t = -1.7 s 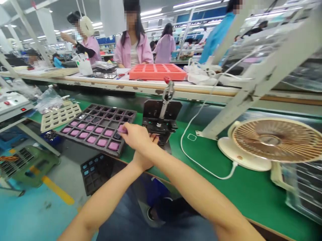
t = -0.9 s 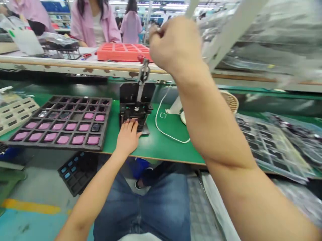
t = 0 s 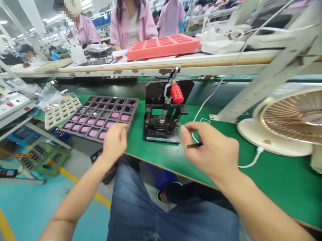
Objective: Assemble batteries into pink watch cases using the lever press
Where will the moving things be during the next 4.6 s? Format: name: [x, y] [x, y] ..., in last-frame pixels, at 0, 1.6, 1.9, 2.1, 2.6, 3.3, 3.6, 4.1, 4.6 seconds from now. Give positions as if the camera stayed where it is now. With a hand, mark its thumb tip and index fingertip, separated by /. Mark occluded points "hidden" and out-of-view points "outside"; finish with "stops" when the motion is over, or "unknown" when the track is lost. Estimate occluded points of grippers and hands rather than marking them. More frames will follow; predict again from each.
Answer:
black tweezers: [194, 145] hidden hidden hidden outside outside outside outside outside
pink watch case with battery: hidden hidden hidden hidden [180, 209] [175, 202] [173, 202] [174, 205] [184, 191]
right hand: [183, 128]/[184, 126] outside outside outside outside outside outside outside [297, 206]/[298, 222]

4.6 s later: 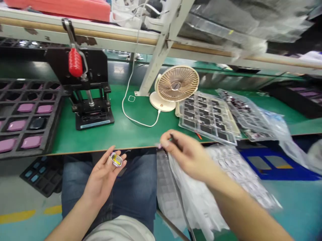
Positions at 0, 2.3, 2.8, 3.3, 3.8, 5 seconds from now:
black tweezers: [175, 141] [147, 135] [157, 135] [129, 180] [124, 182] [135, 87]
pink watch case with battery: [117, 160] [89, 163] [106, 169] [102, 177] [101, 178] [102, 181]
left hand: [111, 155]/[114, 147] [86, 160]/[92, 151] [104, 167]/[107, 158] [99, 177]/[104, 162] [97, 178]/[104, 164] [98, 179]/[103, 170]
right hand: [161, 139]/[164, 146] [155, 131]/[142, 130] [147, 133]/[147, 132] [114, 181]/[111, 178] [114, 182]/[107, 180] [128, 87]/[127, 87]

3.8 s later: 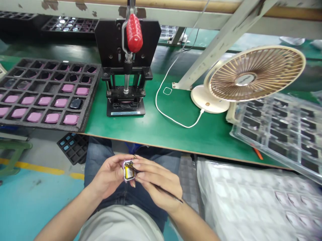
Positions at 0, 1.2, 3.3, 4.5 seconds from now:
black tweezers: [155, 184] [178, 76] [157, 169] [145, 185]
pink watch case with battery: [129, 171] [126, 172] [135, 173] [134, 159]
left hand: [126, 171]/[132, 157] [123, 170]/[127, 161] [130, 174]/[138, 162] [135, 165]/[135, 150]
right hand: [141, 179]/[138, 177] [168, 76]/[167, 75] [142, 166]/[138, 165] [140, 171]/[137, 162]

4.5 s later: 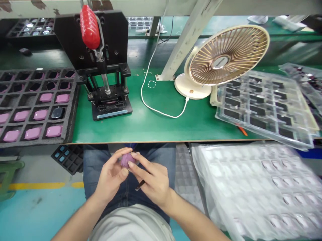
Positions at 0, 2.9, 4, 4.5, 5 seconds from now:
red-handled press lever: [90, 27] [90, 27] [90, 27] outside hidden
pink watch case with battery: [127, 161] hidden hidden hidden [101, 102]
pink watch case: hidden hidden [23, 93] [28, 101] [28, 101]

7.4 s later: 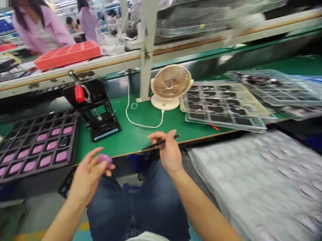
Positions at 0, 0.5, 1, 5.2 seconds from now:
black tweezers: [161, 142] [158, 150] [134, 157] [232, 72]
pink watch case: [105, 160] [124, 159] [119, 160] hidden
left hand: [109, 161]/[106, 153] [124, 158]/[121, 147] [125, 162]/[124, 153] unknown
right hand: [171, 131]/[148, 139] [156, 143]/[147, 155] [121, 155]/[127, 163] [215, 83]/[214, 83]

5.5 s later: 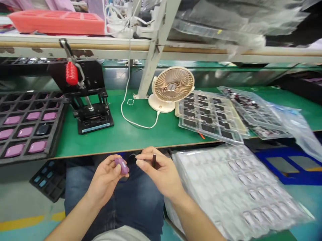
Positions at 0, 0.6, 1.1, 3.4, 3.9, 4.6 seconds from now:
black tweezers: [154, 161] [128, 177] [126, 163] hidden hidden [144, 131]
pink watch case: [122, 165] [106, 174] [108, 173] hidden hidden hidden
left hand: [122, 165]/[121, 157] [107, 170]/[114, 165] [108, 170]/[115, 164] unknown
right hand: [137, 162]/[135, 159] [124, 170]/[109, 176] [111, 173]/[112, 167] unknown

